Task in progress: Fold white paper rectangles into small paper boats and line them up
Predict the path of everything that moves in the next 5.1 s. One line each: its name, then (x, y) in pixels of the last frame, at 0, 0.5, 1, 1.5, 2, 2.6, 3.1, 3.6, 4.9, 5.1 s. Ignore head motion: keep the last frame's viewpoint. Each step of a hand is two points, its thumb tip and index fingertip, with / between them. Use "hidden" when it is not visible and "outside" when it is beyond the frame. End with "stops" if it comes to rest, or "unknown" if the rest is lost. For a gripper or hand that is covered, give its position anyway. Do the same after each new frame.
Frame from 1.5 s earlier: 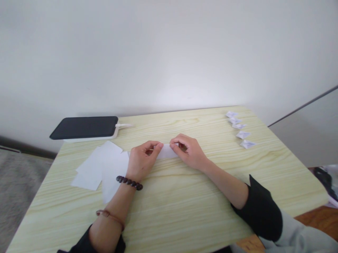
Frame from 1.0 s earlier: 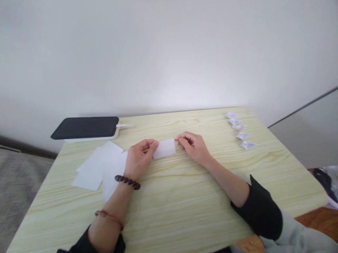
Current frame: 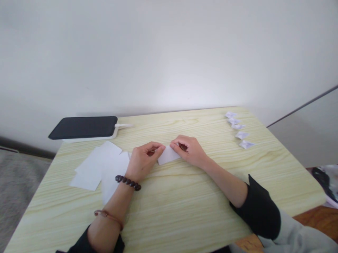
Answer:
white folded paper piece: (168, 155) (162, 149) (166, 151) stops
left hand: (166, 146)/(164, 149) (158, 141)/(157, 144) (164, 146)/(163, 148) (163, 150)/(165, 145) stops
right hand: (171, 145)/(171, 150) (176, 140)/(173, 144) (171, 144)/(172, 144) (173, 142)/(172, 142) (173, 145)/(165, 145) (172, 146)/(167, 147) stops

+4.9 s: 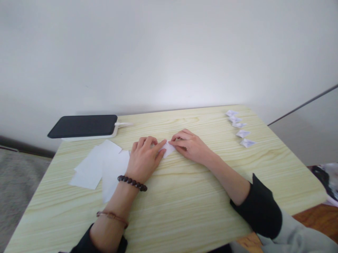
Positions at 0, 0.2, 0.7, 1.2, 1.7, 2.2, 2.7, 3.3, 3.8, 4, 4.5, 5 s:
white folded paper piece: (168, 149) (168, 149) (168, 149) (169, 148) (167, 147) (168, 148) (168, 154) (169, 160) (169, 155) (170, 157) (173, 157) (169, 148)
left hand: (164, 150)/(166, 141) (164, 150)/(166, 141) (164, 150)/(166, 142) (164, 150)/(166, 142) (165, 148)/(164, 139) (165, 148)/(165, 141) (168, 145)/(168, 153) (170, 150)/(171, 153) (167, 146)/(169, 153) (169, 147)/(170, 153) (168, 149)/(171, 154) (165, 144)/(165, 143)
right hand: (174, 146)/(168, 146) (175, 146)/(168, 146) (174, 146)/(168, 146) (174, 144)/(172, 147) (176, 142)/(174, 138) (174, 143)/(174, 143) (174, 147)/(176, 151) (174, 151)/(175, 154) (180, 147)/(177, 150) (176, 149)/(177, 153) (178, 148)/(180, 152) (177, 145)/(178, 136)

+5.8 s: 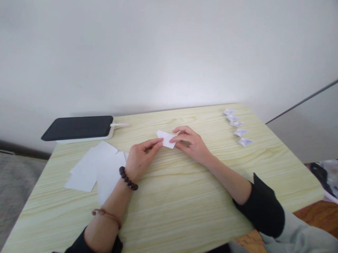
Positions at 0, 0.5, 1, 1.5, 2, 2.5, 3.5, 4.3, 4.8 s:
left hand: (163, 143)/(164, 140) (163, 150)/(168, 144) (163, 152)/(169, 146) (166, 153)/(171, 148) (166, 154)/(173, 147) (166, 154)/(174, 147) (166, 154)/(173, 148) (166, 154)/(171, 151) (166, 155)/(171, 151)
right hand: (174, 144)/(170, 144) (173, 144)/(172, 145) (173, 145)/(173, 146) (174, 140)/(176, 140) (174, 141)/(178, 139) (173, 140)/(179, 140) (181, 137)/(180, 134) (175, 144)/(176, 134) (179, 141)/(177, 133)

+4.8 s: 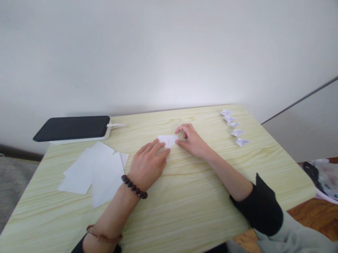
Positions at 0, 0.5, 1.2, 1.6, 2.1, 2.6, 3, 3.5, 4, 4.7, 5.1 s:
left hand: (164, 155)/(169, 152) (164, 155)/(170, 151) (164, 157)/(171, 150) (164, 155)/(172, 152) (163, 149)/(161, 141) (162, 149)/(161, 142) (163, 149)/(162, 141) (163, 150)/(164, 142) (164, 150)/(165, 145) (164, 151)/(166, 147) (161, 147)/(162, 145)
right hand: (177, 142)/(175, 134) (176, 141)/(174, 133) (172, 143)/(174, 132) (172, 143)/(171, 134) (168, 148)/(168, 138) (168, 149)/(167, 140) (169, 149)/(167, 142) (168, 149)/(167, 144) (169, 150)/(167, 147) (174, 144)/(177, 149) (171, 146)/(172, 144)

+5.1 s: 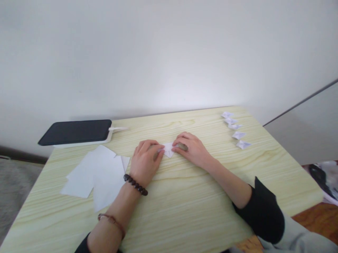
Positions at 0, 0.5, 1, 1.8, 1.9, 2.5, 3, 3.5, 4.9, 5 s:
white folded paper piece: (168, 150) (167, 151) (168, 151) (168, 150) (168, 150) (169, 152) (169, 154) (170, 157) (172, 150) (171, 151)
left hand: (162, 150)/(163, 148) (164, 152)/(164, 143) (165, 152)/(166, 151) (162, 151)/(163, 151) (161, 151)/(162, 151) (166, 154)/(166, 152) (167, 155)/(167, 156) (166, 155)/(166, 157) (161, 157)/(170, 157) (163, 156)/(169, 153)
right hand: (172, 149)/(173, 146) (173, 149)/(173, 149) (171, 152)/(171, 144) (172, 148)/(172, 149) (173, 147)/(172, 148) (171, 152)/(172, 152) (171, 156)/(171, 157) (175, 154)/(173, 156) (177, 146)/(176, 152) (176, 146)/(176, 151)

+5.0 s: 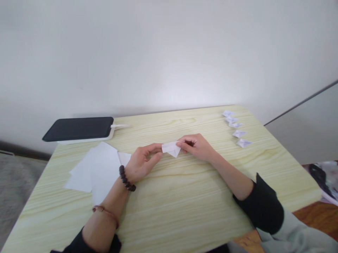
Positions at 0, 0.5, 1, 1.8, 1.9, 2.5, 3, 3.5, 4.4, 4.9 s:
left hand: (163, 153)/(169, 150) (158, 145)/(163, 145) (163, 152)/(166, 147) (164, 149)/(165, 148) (164, 149)/(166, 146) (164, 149)/(166, 147) (163, 149)/(165, 147) (163, 149)/(165, 148) (167, 152)/(168, 149) (168, 153)/(169, 148)
right hand: (177, 144)/(176, 148) (180, 143)/(174, 144) (177, 148)/(175, 150) (174, 146)/(170, 146) (174, 146)/(169, 145) (175, 145)/(168, 144) (176, 145)/(173, 143) (178, 147)/(172, 139) (172, 151)/(169, 149) (172, 150)/(169, 149)

